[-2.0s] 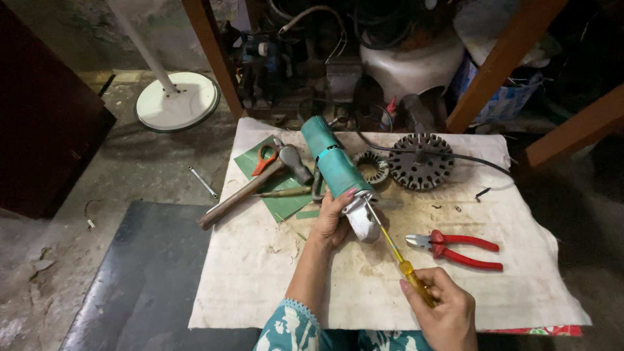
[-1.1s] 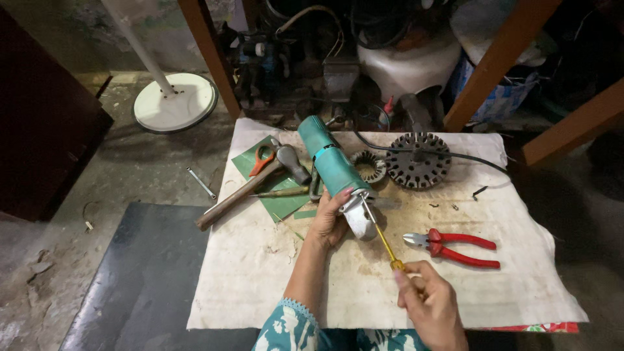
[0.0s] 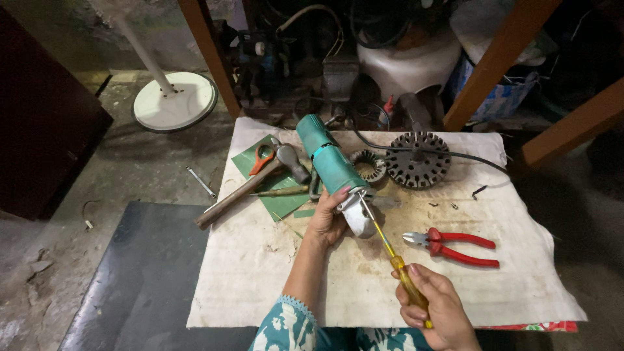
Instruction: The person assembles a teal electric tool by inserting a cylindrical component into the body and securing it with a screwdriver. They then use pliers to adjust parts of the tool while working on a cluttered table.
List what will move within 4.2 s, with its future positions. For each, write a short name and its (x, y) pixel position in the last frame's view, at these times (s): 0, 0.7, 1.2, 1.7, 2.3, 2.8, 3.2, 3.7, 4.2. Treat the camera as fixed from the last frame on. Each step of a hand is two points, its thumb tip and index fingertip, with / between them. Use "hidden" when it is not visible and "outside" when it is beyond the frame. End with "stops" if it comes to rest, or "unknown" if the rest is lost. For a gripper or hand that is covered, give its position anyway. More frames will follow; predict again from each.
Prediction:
yellow screwdriver: (397, 262) (391, 262) (396, 263) (364, 242) stops
red-handled pliers: (444, 244) (444, 244) (444, 244) (444, 244) (438, 247) (401, 196) (370, 215) stops
left hand: (347, 192)/(344, 175) (347, 191)/(342, 174) (344, 192)/(344, 177) (324, 176)/(347, 177) (326, 181)/(346, 180) stops
right hand: (415, 270)/(396, 277) (398, 277)/(403, 268) (414, 267)/(401, 268) (398, 264)/(408, 249) (440, 272)/(444, 230) (391, 221)/(407, 188) (376, 230)/(390, 195) (378, 237)/(387, 203) (376, 244)/(383, 206)

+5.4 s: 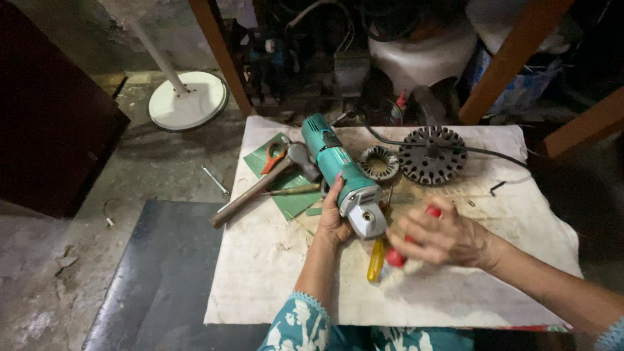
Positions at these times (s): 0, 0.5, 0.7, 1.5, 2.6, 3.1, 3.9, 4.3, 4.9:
red-handled pliers: (404, 249) (392, 244) (400, 267) (434, 214) (413, 263) (379, 242) (401, 274) (384, 257) (393, 248)
left hand: (338, 176)/(361, 175) (333, 178)/(357, 176) (333, 178)/(367, 182) (329, 178)/(361, 178) (299, 183)/(363, 177) (297, 184)/(367, 180) (297, 179)/(361, 176) (302, 177)/(360, 178) (305, 177)/(366, 183)
right hand: (394, 234)/(387, 230) (396, 226)/(388, 218) (402, 256)/(395, 252) (417, 234)/(428, 219) (389, 254)/(414, 240) (376, 254)/(390, 237) (383, 259)/(402, 253) (382, 259)/(391, 235) (396, 257)/(401, 234)

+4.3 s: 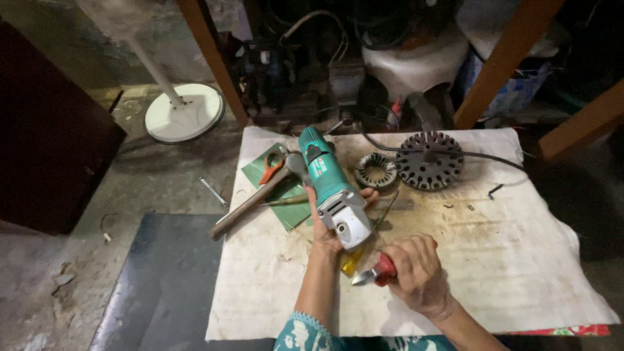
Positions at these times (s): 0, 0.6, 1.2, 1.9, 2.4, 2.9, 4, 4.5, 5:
red-handled pliers: (385, 268) (394, 258) (424, 241) (386, 222) (401, 212) (428, 247) stops
small screw: (470, 207) (470, 207) (470, 207) (470, 207) (470, 207) (470, 207) (377, 192) (372, 196) (372, 197)
left hand: (300, 189)/(358, 188) (303, 189)/(364, 193) (313, 187)/(361, 191) (320, 186)/(349, 184) (315, 185)/(347, 184) (315, 184)/(351, 188) (320, 182)/(349, 184) (324, 184)/(350, 185) (325, 184)/(348, 182)
right hand: (383, 269)/(391, 245) (397, 266)/(401, 244) (415, 253)/(439, 226) (383, 248)/(390, 211) (401, 240)/(413, 211) (440, 238)/(453, 225) (380, 197)/(383, 194) (375, 202)/(377, 197) (371, 203)/(378, 198)

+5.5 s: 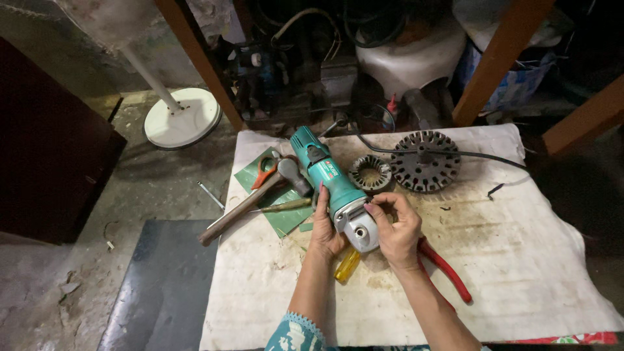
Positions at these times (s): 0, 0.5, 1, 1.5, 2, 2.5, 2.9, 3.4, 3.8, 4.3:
yellow screwdriver: (350, 261) (350, 261) (350, 261) (350, 261) (350, 261) (354, 269) (367, 261) (434, 250) (428, 262) (427, 261)
right hand: (368, 205)/(375, 199) (370, 207)/(374, 203) (369, 202)/(374, 201) (366, 204)/(369, 200) (391, 221)/(391, 221) (334, 278)/(352, 262) (340, 278)/(358, 266) (452, 283)/(456, 261) (460, 297)/(462, 282) (455, 295)/(457, 281)

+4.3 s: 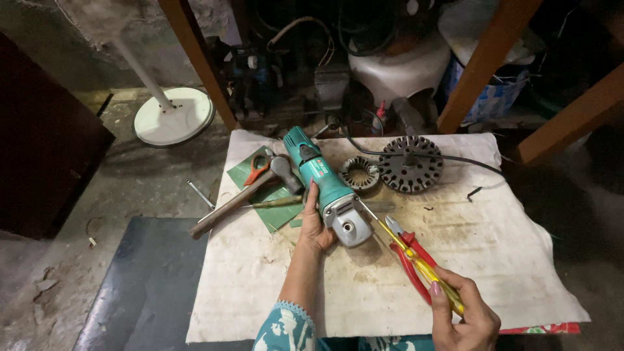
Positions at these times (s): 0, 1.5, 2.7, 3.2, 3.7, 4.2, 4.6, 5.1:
yellow screwdriver: (411, 254) (412, 253) (425, 236) (425, 236) (425, 236) (425, 236) (425, 236) (419, 237)
right hand: (437, 285)/(439, 272) (438, 283)/(442, 272) (364, 206)/(362, 188) (354, 202)/(351, 185) (353, 199)/(350, 188) (349, 198)/(346, 190) (352, 200)/(350, 188) (428, 249)/(433, 239)

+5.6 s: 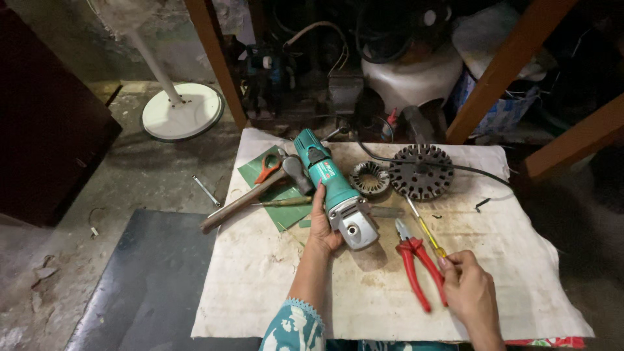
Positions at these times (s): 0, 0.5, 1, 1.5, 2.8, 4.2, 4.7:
yellow screwdriver: (440, 252) (412, 263) stops
left hand: (319, 184)/(355, 193) (319, 185)/(350, 189) stops
right hand: (443, 260)/(449, 262) (418, 288)/(428, 275) (420, 287)/(428, 274) (417, 285)/(424, 272) (418, 284)/(427, 268) (412, 280)/(420, 275) (408, 280)/(416, 272)

